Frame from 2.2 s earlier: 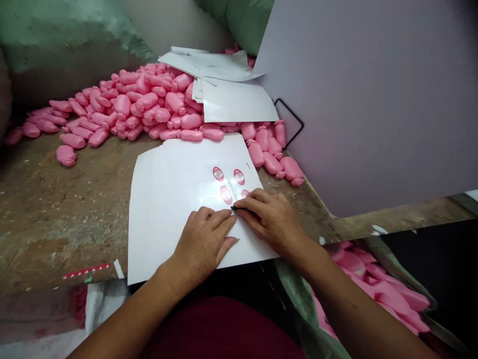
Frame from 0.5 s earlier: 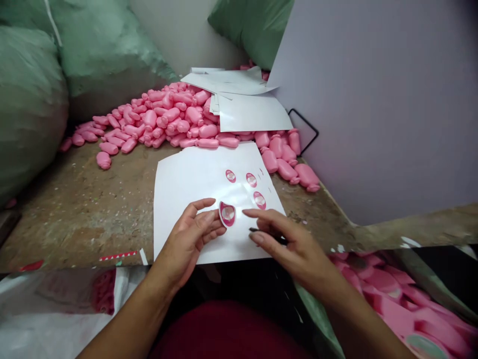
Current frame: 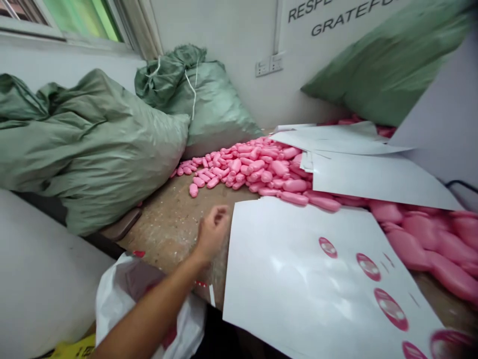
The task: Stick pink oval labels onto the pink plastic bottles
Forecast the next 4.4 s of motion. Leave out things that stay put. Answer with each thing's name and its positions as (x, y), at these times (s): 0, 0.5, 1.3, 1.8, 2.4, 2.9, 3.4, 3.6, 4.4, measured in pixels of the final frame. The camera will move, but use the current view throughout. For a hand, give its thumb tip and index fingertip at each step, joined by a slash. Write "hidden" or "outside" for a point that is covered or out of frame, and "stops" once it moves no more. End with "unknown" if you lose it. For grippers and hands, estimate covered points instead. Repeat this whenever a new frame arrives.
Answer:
black pen-like tool: outside outside (394, 346) (384, 356) (366, 347) (364, 347) (376, 348) (373, 333) hidden
pink oval label: (362, 321) (376, 330) (340, 334) (333, 358) (323, 352) (323, 352) (325, 350) outside hidden
pink plastic bottle: (193, 189) (200, 194) (248, 263) (311, 333) (308, 330) (310, 330) (313, 331) (318, 345) hidden
left hand: (229, 215)/(229, 209) (205, 194)/(202, 192) (268, 279)/(259, 262) (295, 290)/(325, 306) (288, 289)/(321, 298) (313, 308)/(326, 302) outside/(335, 319) outside/(341, 330) (204, 272)/(207, 248)

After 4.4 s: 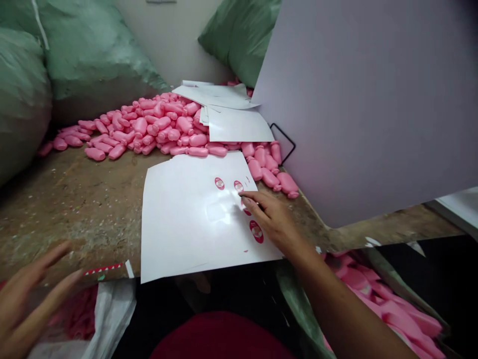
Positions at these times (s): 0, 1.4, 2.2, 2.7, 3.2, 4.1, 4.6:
black pen-like tool: hidden (228, 205) (255, 211) (273, 209) (246, 225) (228, 243) (235, 239)
pink oval label: (220, 183) (220, 183) (230, 212) (253, 210) (226, 236) (202, 246) (212, 247)
pink plastic bottle: (198, 152) (198, 152) (198, 152) (200, 152) (208, 215) (172, 238) (176, 232)
left hand: (102, 257)/(104, 229) (230, 238)/(228, 216) (211, 208)/(213, 200) (209, 151)/(207, 145) (215, 215)/(207, 204) (197, 240)/(182, 220) (194, 230)/(180, 215)
right hand: (245, 198)/(237, 197) (230, 205)/(226, 204) (234, 211)/(234, 210) (254, 203)/(252, 208) (224, 227)/(222, 214) (209, 243)/(208, 226) (212, 240)/(218, 250)

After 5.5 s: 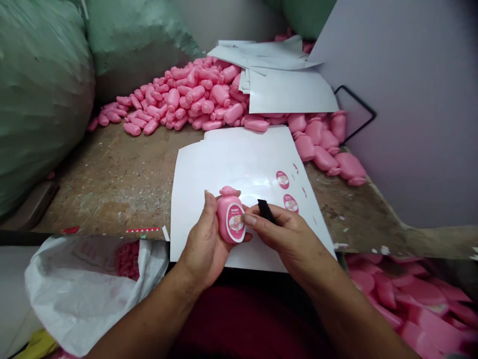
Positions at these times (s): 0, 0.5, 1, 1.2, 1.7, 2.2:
black pen-like tool: (266, 211) (265, 212) (261, 221) (284, 211) (276, 205) (325, 200)
pink plastic bottle: (230, 215) (230, 216) (232, 215) (234, 219) (246, 232) (106, 256)
left hand: (206, 191)/(238, 193) (211, 190)/(237, 193) (236, 203)/(239, 195) (243, 212)/(238, 196) (253, 258)/(246, 199) (122, 260)/(120, 227)
right hand: (239, 214)/(241, 222) (239, 215)/(239, 221) (242, 218)/(248, 217) (258, 208)/(261, 205) (243, 209)/(249, 201) (294, 198)/(294, 202)

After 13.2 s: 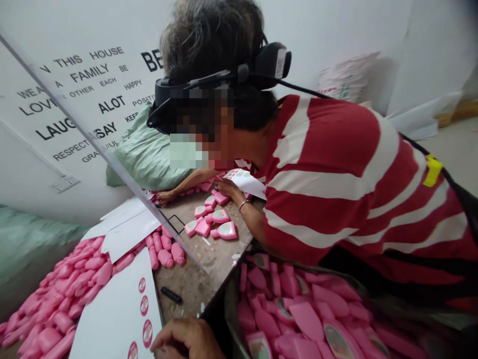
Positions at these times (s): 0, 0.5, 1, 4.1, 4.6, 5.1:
stack of white backing sheets: (131, 232) (131, 232) (131, 232) (116, 251) (115, 237) (52, 256)
lavender divider board: (105, 158) (105, 158) (120, 154) (181, 163) (181, 163) (124, 128)

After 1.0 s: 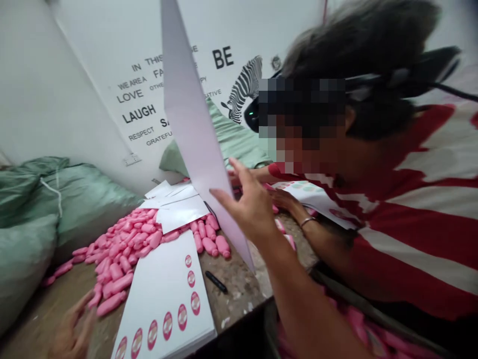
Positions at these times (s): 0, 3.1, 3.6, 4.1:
stack of white backing sheets: (181, 212) (169, 223) (171, 211) (143, 208)
lavender divider board: (200, 140) (244, 158) (244, 158) (201, 119)
left hand: (92, 309)/(93, 295) (180, 254)/(185, 245) (181, 203)/(181, 197) (230, 215)/(197, 189)

